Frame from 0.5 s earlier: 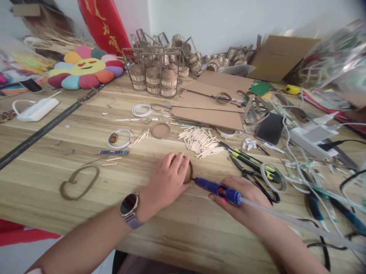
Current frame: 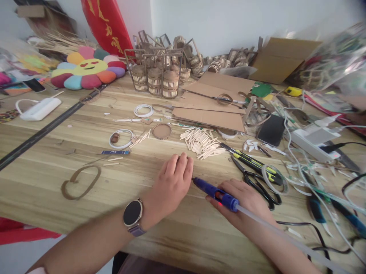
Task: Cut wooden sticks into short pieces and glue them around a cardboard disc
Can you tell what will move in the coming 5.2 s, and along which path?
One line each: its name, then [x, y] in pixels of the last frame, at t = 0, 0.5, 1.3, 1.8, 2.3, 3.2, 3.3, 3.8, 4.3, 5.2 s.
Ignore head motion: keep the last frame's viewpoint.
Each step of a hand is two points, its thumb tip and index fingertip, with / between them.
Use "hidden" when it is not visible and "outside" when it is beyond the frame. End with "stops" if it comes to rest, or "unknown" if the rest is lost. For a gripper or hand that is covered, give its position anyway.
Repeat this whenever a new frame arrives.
blue hot glue gun: [218, 195] [222, 190] [232, 186] [233, 185] [251, 178] [238, 194] [237, 194] [256, 187] [252, 190] [253, 189]
brown cardboard disc with corrugated rim: hidden hidden [185, 172] [185, 173] [186, 175] [206, 196] [205, 196] [191, 173] [189, 175] [188, 177]
left hand: [188, 176]/[191, 159] [188, 177]/[192, 159] [189, 177]/[188, 157] [189, 179]/[188, 158] [189, 180]/[193, 165] [212, 200]/[214, 197] [214, 203]/[215, 197] [189, 175]/[195, 167] [195, 183]/[195, 168] [197, 187]/[194, 167]
right hand: [210, 194]/[219, 199] [213, 191]/[222, 198] [219, 190]/[219, 189] [220, 189]/[217, 189] [234, 184]/[232, 191] [211, 204]/[215, 198] [210, 204]/[215, 198] [251, 197]/[236, 206] [242, 199]/[234, 208] [248, 199]/[239, 209]

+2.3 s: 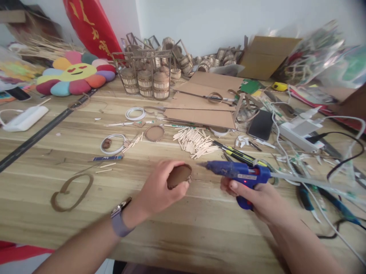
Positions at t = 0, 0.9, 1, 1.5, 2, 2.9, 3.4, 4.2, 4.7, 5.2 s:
blue hot glue gun: [241, 174] [229, 191] [228, 191] [245, 183] [241, 186] [243, 185] [238, 186] stops
brown cardboard disc with corrugated rim: [179, 176] [199, 196] [198, 196] [183, 174] [181, 176] [181, 178] stops
left hand: [182, 181]/[186, 165] [205, 200]/[208, 196] [207, 202]/[208, 196] [182, 176]/[188, 167] [188, 184]/[187, 168] [189, 188]/[187, 167] [189, 192]/[186, 168] [196, 211]/[188, 172] [197, 210]/[188, 174] [195, 204]/[187, 173]
right hand: [225, 181]/[225, 188] [204, 204]/[207, 197] [203, 204]/[207, 197] [240, 193]/[229, 203] [231, 196]/[227, 205] [238, 195]/[232, 206] [230, 197]/[228, 207] [234, 194]/[235, 209] stops

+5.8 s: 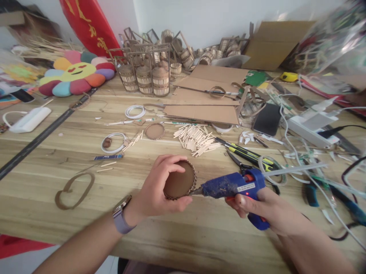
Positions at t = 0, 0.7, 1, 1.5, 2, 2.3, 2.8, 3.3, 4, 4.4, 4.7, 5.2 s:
blue hot glue gun: [238, 186] [239, 187] [240, 184] [238, 181] [218, 190] [218, 191] [217, 190] [217, 190] [212, 192] [211, 195] [215, 194] [234, 174]
brown cardboard disc with corrugated rim: [180, 180] [180, 179] [180, 183] [173, 171] [179, 169] [180, 172] [179, 171] stops
left hand: [192, 197]/[186, 173] [188, 196]/[187, 174] [185, 195]/[187, 175] [175, 184]/[180, 164] [183, 182]/[187, 167] [175, 180]/[192, 170] [173, 179]/[192, 164] [174, 180]/[189, 158] [176, 181]/[188, 158] [175, 180]/[189, 158] [174, 180]/[189, 158] [174, 180]/[187, 156]
right hand: [234, 195]/[231, 204] [232, 197]/[235, 208] [236, 196]/[234, 210] [241, 195]/[237, 207] [215, 198]/[226, 208] [216, 198]/[228, 210] [223, 173]/[232, 180] [208, 167]/[217, 173] [225, 199]/[225, 194] [228, 206]/[221, 199] [232, 205]/[223, 201] [218, 184]/[222, 186]

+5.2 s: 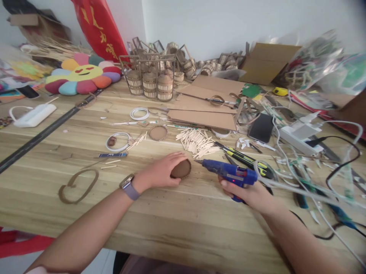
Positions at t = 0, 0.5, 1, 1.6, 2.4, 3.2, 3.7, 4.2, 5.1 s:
blue hot glue gun: [233, 174] [211, 189] [211, 189] [209, 190] [208, 191] [216, 186] stops
right hand: [219, 181]/[222, 185] [206, 194]/[213, 196] [204, 194]/[214, 196] [204, 195]/[214, 198] [202, 195]/[212, 198] [226, 170]/[230, 178] [196, 154]/[195, 157] [191, 173]/[188, 172] [187, 176]/[185, 178]

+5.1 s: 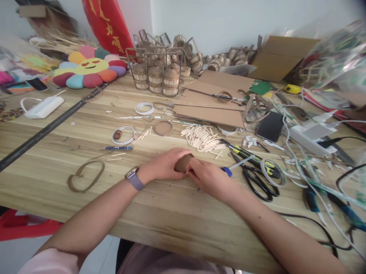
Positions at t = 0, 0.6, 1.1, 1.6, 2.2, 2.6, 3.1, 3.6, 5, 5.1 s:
blue hot glue gun: [224, 174] [224, 174] [224, 174] [224, 174] [228, 174] [232, 174] [218, 186] [216, 185] [223, 184] [221, 189]
right hand: [191, 171]/[189, 174] [191, 171]/[190, 174] [191, 170]/[190, 171] [233, 184]/[239, 189] unknown

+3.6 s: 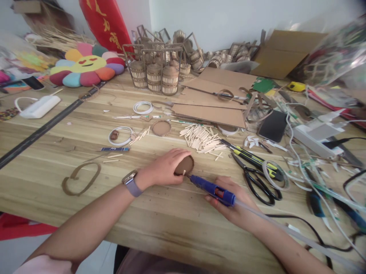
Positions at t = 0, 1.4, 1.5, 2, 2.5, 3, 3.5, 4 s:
blue hot glue gun: [214, 190] [222, 191] [220, 196] stops
right hand: [207, 194]/[217, 200] [222, 184]/[235, 201] [226, 176]/[236, 189] [209, 152]/[206, 153] [195, 171]/[193, 171] [191, 174]/[189, 175] stops

